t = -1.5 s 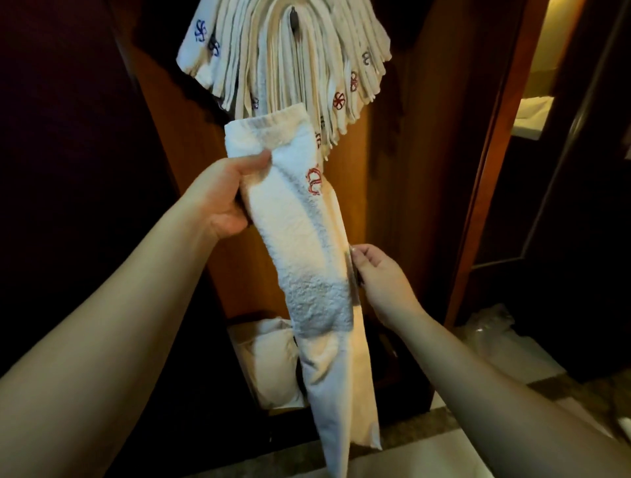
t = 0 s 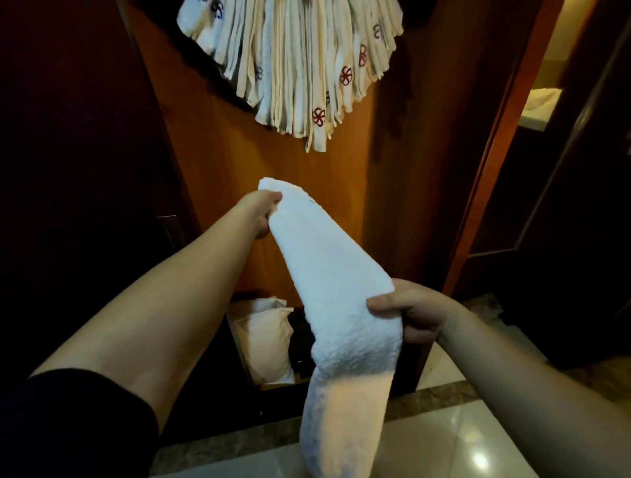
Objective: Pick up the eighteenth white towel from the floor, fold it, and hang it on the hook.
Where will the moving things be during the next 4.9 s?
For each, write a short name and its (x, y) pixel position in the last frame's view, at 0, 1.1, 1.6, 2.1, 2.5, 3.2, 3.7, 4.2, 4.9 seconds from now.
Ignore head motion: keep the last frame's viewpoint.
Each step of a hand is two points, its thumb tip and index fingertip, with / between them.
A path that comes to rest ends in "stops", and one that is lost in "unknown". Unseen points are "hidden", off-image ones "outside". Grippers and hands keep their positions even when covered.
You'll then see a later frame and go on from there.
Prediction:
white towel with red flower emblem: (353, 325) (361, 227) (347, 157) (297, 93) (296, 62) outside outside outside outside
left hand: (285, 197)/(278, 208) (339, 341)/(340, 318) (269, 270)/(269, 270) (327, 122)/(337, 146) (249, 90)/(273, 113) outside outside outside outside
right hand: (365, 317)/(338, 298) (395, 127)/(382, 135) (372, 81)/(369, 98) (294, 27)/(312, 79) (322, 12)/(340, 43) outside outside outside outside

